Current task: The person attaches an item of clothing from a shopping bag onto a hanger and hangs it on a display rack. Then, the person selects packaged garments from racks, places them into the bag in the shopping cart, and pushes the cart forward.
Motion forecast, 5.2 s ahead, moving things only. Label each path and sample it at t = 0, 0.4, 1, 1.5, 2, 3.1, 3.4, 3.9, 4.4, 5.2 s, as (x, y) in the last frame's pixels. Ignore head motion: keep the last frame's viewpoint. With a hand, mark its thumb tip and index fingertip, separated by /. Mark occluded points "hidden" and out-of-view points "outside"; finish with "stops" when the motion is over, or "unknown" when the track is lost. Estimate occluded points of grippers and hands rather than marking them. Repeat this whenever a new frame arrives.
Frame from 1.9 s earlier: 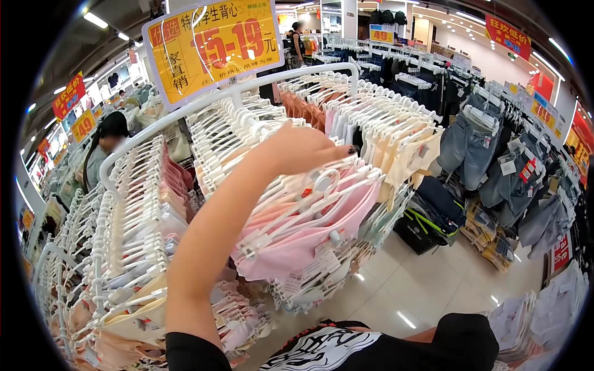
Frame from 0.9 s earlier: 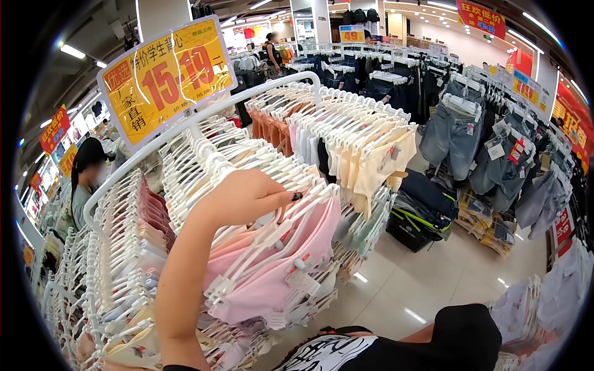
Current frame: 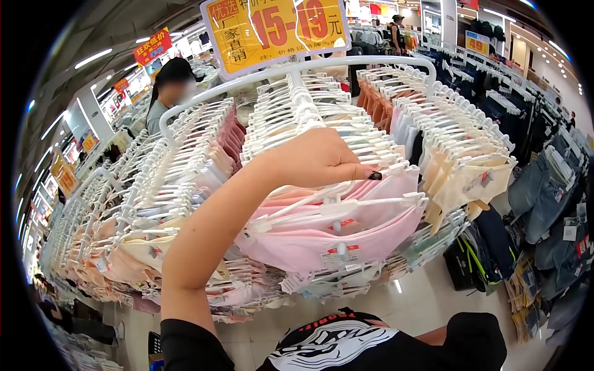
pink underwear on white hanger: (334, 237) (321, 226) (241, 260) hidden hidden hidden hidden hidden hidden hidden
black shopping cart with blue handle: (155, 352) (155, 352) (155, 352) (155, 352) (152, 369) (167, 370) (167, 370) (135, 366) (133, 364) (123, 362)
left hand: (369, 173)/(341, 174) (359, 167)/(332, 175) (253, 322)/(251, 308) outside outside outside outside outside outside outside
right hand: (362, 331)/(350, 321) (357, 323)/(345, 312) (313, 332)/(301, 326) (208, 356)/(202, 353) (186, 361)/(191, 365) (178, 353)/(179, 354) (176, 356)/(177, 356) (155, 365)/(156, 364) outside (132, 364)/(134, 363)

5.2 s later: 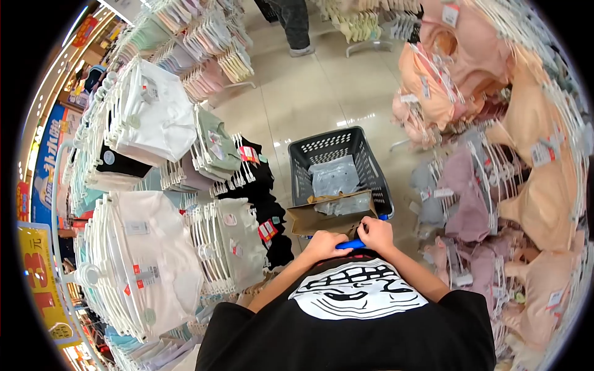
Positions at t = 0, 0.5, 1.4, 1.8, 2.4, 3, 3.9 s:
black shopping cart with blue handle: (338, 181) (307, 108) (251, 74) (231, 66) (220, 65) (186, 85) (153, 112)
left hand: (350, 250)/(342, 243) (328, 152)/(317, 151) (290, 77)/(289, 84) (259, 66)/(252, 68) (247, 66)/(246, 69) (209, 75)/(209, 77) (169, 96)/(170, 98)
right hand: (361, 224)/(365, 226) (332, 142)/(337, 142) (302, 76)/(303, 75) (265, 60)/(265, 60) (250, 58)/(248, 59) (211, 68)/(209, 70) (172, 92)/(169, 94)

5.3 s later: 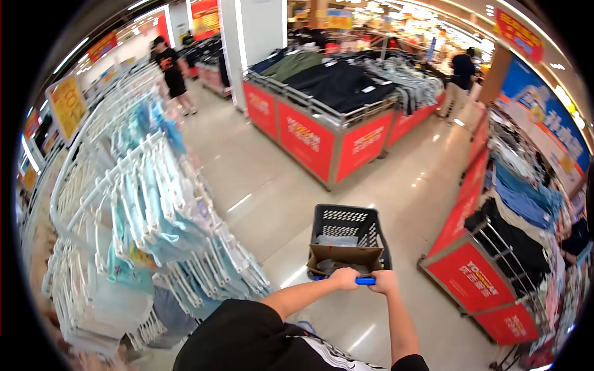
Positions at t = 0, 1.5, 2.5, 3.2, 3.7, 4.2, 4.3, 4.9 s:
black shopping cart with blue handle: (349, 239) (328, 172) (270, 136) (248, 123) (235, 121) (229, 123) (228, 124) (229, 130)
left hand: (355, 286)/(355, 283) (350, 198)/(345, 198) (291, 147)/(287, 148) (264, 131)/(260, 132) (251, 127)/(248, 128) (249, 125)/(247, 126) (250, 125)/(247, 126) (228, 147)/(227, 148)
right hand: (369, 284)/(375, 280) (356, 193)/(357, 187) (297, 143)/(296, 139) (268, 126)/(267, 124) (256, 123)/(255, 121) (254, 123)/(254, 120) (254, 123)/(254, 120) (257, 126)/(255, 125)

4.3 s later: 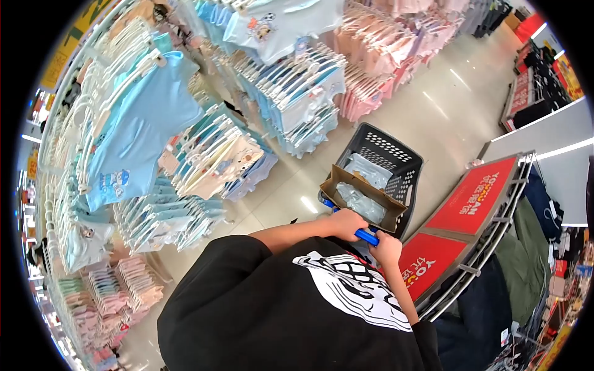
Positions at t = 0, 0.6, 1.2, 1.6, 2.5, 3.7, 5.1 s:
bunch of cream and blue children's underwear on hangers: (213, 160) (213, 160) (213, 160) (221, 153) (205, 172) (217, 193) (366, 171)
left hand: (356, 238)/(358, 231) (297, 203)/(298, 199) (197, 171)/(172, 155) (199, 161)/(185, 140) (176, 163)/(174, 160) (198, 178)/(199, 178) (387, 153)/(397, 151)
right hand: (371, 241)/(377, 241) (369, 243)/(375, 237) (382, 244)/(380, 239) (375, 249)/(379, 238) (374, 248)/(379, 239) (375, 246)/(380, 238) (384, 204)/(388, 205)

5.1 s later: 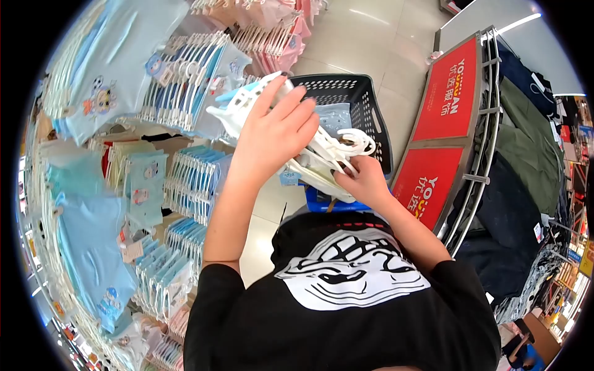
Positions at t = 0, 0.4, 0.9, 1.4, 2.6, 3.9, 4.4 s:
bunch of cream and blue children's underwear on hangers: (302, 144) (371, 92) (342, 106) (340, 129) (338, 141) (343, 134) (341, 138)
left hand: (299, 126)/(309, 118) (305, 147)/(308, 138) (335, 107)/(334, 103) (352, 127)/(347, 131) (358, 112)/(355, 113) (336, 122)/(338, 124) (352, 118)/(350, 119)
right hand: (339, 173)/(346, 168) (392, 110)/(391, 104) (355, 115)/(352, 116) (343, 134)/(340, 134) (344, 137)/(339, 140) (347, 131)/(338, 138) (339, 145)/(334, 150)

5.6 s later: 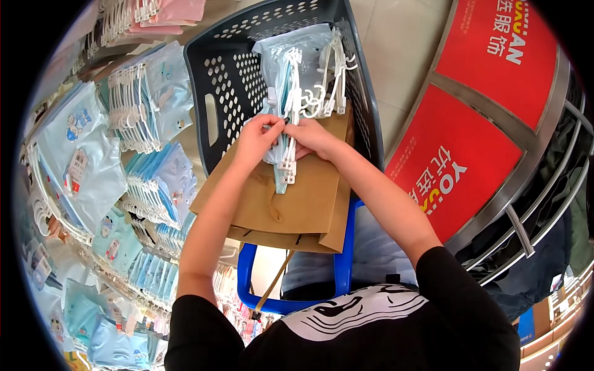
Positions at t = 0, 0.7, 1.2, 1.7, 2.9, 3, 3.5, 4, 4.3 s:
black shopping cart with blue handle: (281, 116) (281, 116) (281, 116) (281, 116) (281, 116) (262, 101) (272, 84) (293, 74) (285, 73)
bunch of cream and blue children's underwear on hangers: (288, 116) (308, 104) (319, 110) (320, 96) (334, 83) stops
light blue underwear on white hanger: hidden (274, 83) (297, 76) (297, 76) (297, 76) (297, 76) (302, 72) (307, 82) (291, 80)
left hand: (284, 125)/(283, 125) (267, 95)/(271, 99) (301, 101)/(300, 103) (295, 101)/(293, 105) (334, 94)/(331, 95) (316, 87)/(319, 90) (317, 87)/(314, 84) (324, 78)/(327, 79) (298, 80)/(297, 77)
right hand: (282, 127)/(280, 135) (319, 102)/(320, 117) (336, 90)/(331, 106) (343, 82)/(334, 98) (368, 105)/(374, 82) (364, 106)/(370, 92) (360, 117)/(362, 107) (361, 126)/(360, 110) (361, 126)/(361, 111)

